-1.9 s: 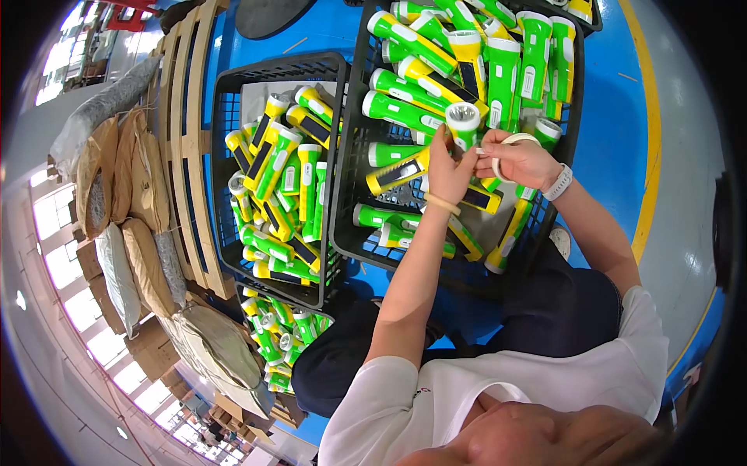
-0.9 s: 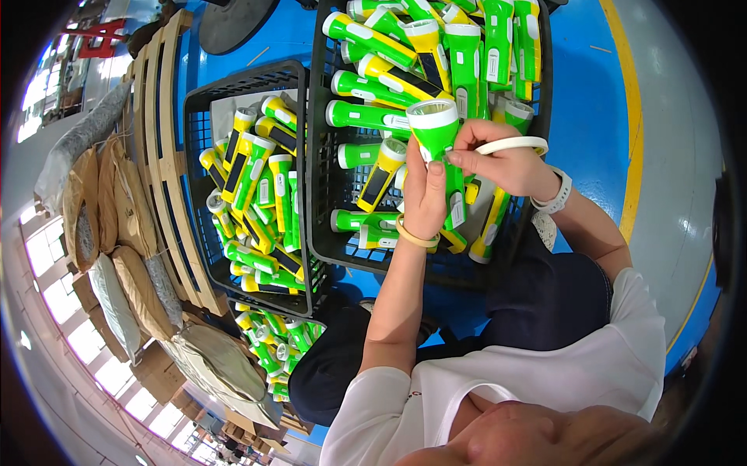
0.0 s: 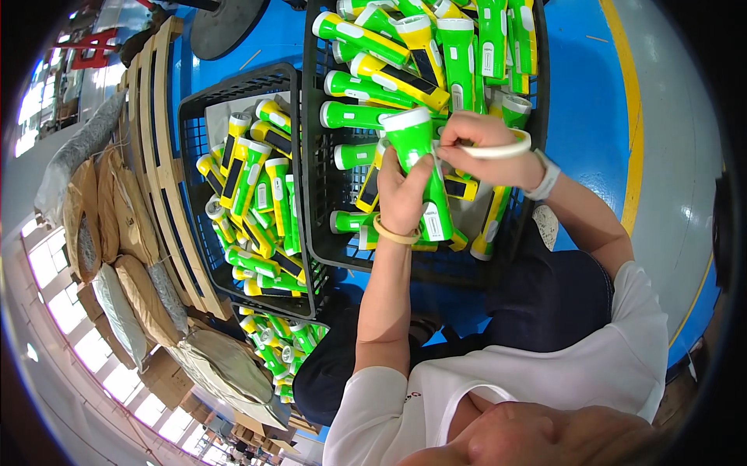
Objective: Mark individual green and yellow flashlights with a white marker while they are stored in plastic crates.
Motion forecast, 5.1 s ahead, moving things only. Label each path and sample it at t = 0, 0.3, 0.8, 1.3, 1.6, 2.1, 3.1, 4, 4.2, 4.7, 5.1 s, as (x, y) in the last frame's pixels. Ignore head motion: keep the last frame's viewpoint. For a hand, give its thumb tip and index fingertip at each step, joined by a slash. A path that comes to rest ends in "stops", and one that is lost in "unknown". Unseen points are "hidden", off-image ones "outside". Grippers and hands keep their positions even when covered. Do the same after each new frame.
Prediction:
white tape roll: (495, 146) (491, 164) (473, 183) (490, 158) (503, 146) (495, 69) (497, 162) (451, 46) (444, 97) (516, 116) (524, 145)
green and yellow flashlight: (420, 172) (288, 190) (257, 175) (257, 175) (257, 175) (257, 175) (257, 175) hidden hidden hidden hidden
green and yellow flashlight: (400, 82) (400, 82) (391, 160) (423, 163) (426, 170) (264, 198) (250, 191) stops
green and yellow flashlight: (458, 65) (458, 65) (458, 65) (458, 65) (458, 65) (458, 69) (420, 159) (261, 166) (257, 170) stops
green and yellow flashlight: (424, 54) (424, 54) (424, 54) (424, 54) (424, 54) (424, 54) (424, 54) (429, 74) (388, 87) (428, 135) (421, 159)
left hand: (428, 160)/(421, 145) (272, 178)/(276, 177) (380, 164)/(383, 144) (420, 173)/(394, 138) (414, 163)/(420, 149) (244, 192)/(254, 187) (420, 175)/(390, 144) (292, 171)/(247, 180) (451, 113)/(411, 83) (441, 151)/(396, 108) (440, 170)/(391, 127)
right hand: (443, 168)/(449, 163) (445, 172)/(450, 168) (434, 211)/(440, 207) (434, 174)/(441, 171) (447, 167)/(456, 155) (442, 75)/(447, 74) (434, 177)/(446, 168) (407, 52)/(416, 47) (388, 97)/(394, 100) (462, 113)/(457, 120) (470, 154)/(464, 158)

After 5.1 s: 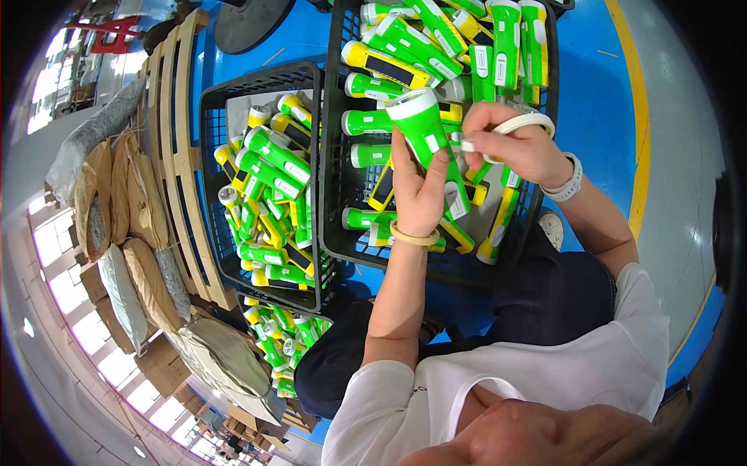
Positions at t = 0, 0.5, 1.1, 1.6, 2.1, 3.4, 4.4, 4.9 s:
white tape roll: (519, 132) (502, 134) (505, 127) (501, 130) (491, 118) (441, 179) (466, 143) (445, 170)
green and yellow flashlight: (431, 151) (429, 157) (433, 157) (432, 154) (432, 158) (257, 194) stops
green and yellow flashlight: (376, 122) (376, 122) (376, 122) (376, 122) (376, 122) (376, 124) (397, 156) (321, 185)
left hand: (447, 156)/(406, 117) (445, 173)/(404, 125) (449, 166)/(410, 119) (447, 166)/(407, 118) (411, 150)/(417, 130) (367, 116)/(365, 124) (397, 157)/(374, 132) (294, 175)/(307, 173)
right hand: (473, 138)/(468, 143) (447, 155)/(456, 151) (449, 154)/(468, 146) (447, 156)/(461, 151) (446, 157)/(458, 150) (406, 193)/(414, 190) (417, 148)/(434, 140) (384, 173)/(390, 168)

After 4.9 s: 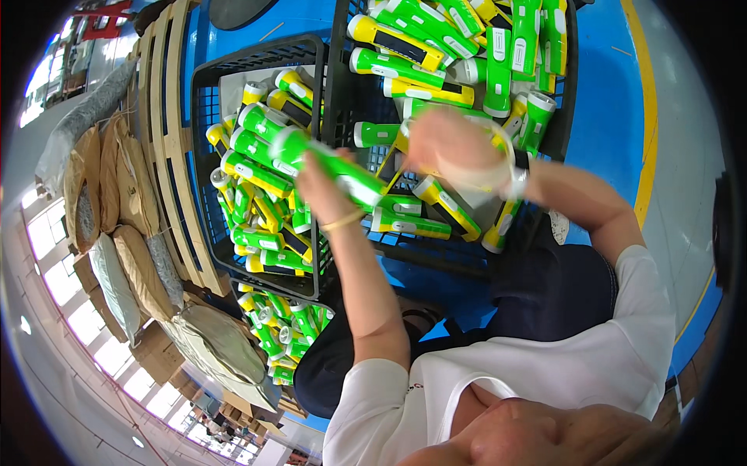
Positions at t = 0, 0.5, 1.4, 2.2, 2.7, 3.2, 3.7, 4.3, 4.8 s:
white tape roll: (481, 157) (466, 140) (508, 128) (459, 112) (457, 194) (450, 78) (527, 128) (526, 118) (493, 123)
green and yellow flashlight: (330, 168) (305, 97) stops
green and yellow flashlight: hidden (388, 123) (433, 155) (383, 166) (340, 164) (252, 195) stops
green and yellow flashlight: (398, 69) (398, 69) (398, 69) (398, 69) (398, 69) (398, 69) (400, 77) (446, 135) (419, 151)
left hand: (302, 156)/(316, 154) (358, 147)/(369, 125) (434, 143)/(425, 117) (376, 153)/(371, 137) (308, 158)/(321, 145) (307, 153)/(289, 149) (380, 80)/(374, 77) (441, 126)/(436, 103) (413, 131)/(411, 128)
right hand: (411, 156)/(418, 152) (433, 132)/(433, 139) (450, 138)/(468, 124) (396, 135)/(407, 136) (391, 182)/(397, 175) (425, 84)/(422, 72) (476, 121)/(471, 123) (467, 124)/(479, 111) (442, 138)/(450, 130)

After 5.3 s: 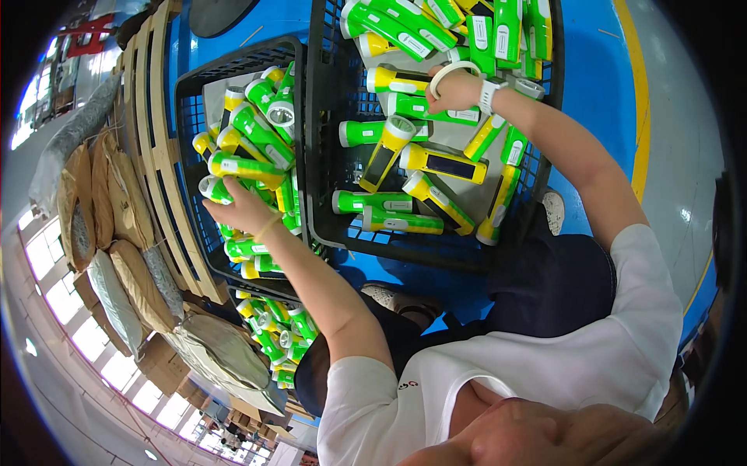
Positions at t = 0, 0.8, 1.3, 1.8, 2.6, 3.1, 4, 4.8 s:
white tape roll: (455, 79) (511, 114) (512, 110) (487, 149) (512, 128) (510, 124) (442, 114) (504, 127)
green and yellow flashlight: (247, 170) (257, 144) stops
green and yellow flashlight: (411, 82) (447, 150) (436, 154) (267, 182) (251, 196) (251, 196) hidden hidden
green and yellow flashlight: (433, 108) hidden hidden (441, 106) (438, 158) (429, 164) (243, 193) (243, 193)
green and yellow flashlight: (386, 154) (386, 154) (386, 154) (386, 154) (386, 154) (386, 154) (398, 149) (429, 160)
left hand: (231, 172)/(224, 180) (401, 139)/(432, 102) (428, 136)/(429, 117) (246, 172)/(253, 168) (398, 144)/(428, 117) (434, 148)/(425, 134) (411, 172)/(390, 140) (422, 145)/(418, 123)
right hand: (439, 112)/(444, 104) (459, 141)/(467, 146) (455, 133)/(466, 120) (451, 159)/(456, 155) (459, 154)/(463, 156) (452, 146)/(458, 134) (410, 147)/(415, 146) (446, 136)/(461, 122)

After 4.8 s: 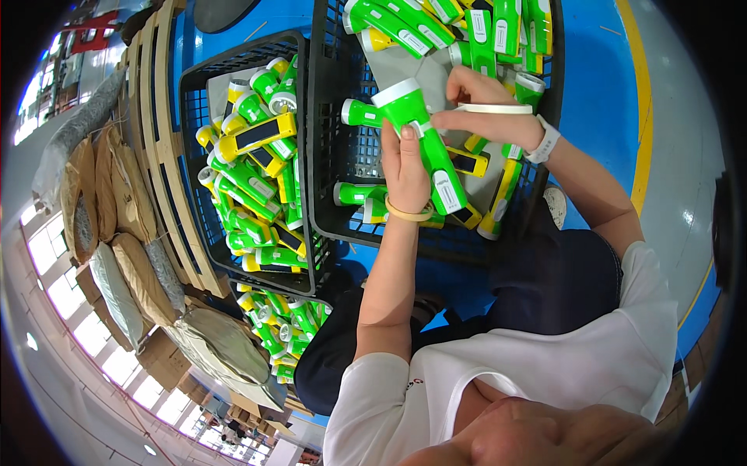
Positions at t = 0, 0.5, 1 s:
white tape roll: (494, 110) (438, 177) (428, 121)
green and yellow flashlight: (421, 146) (291, 176) (249, 196)
left hand: (412, 128)/(408, 108) (261, 164)/(273, 159) (372, 125)/(366, 130)
right hand: (436, 120)/(451, 106) (395, 187)/(400, 180) (404, 153)/(411, 144)

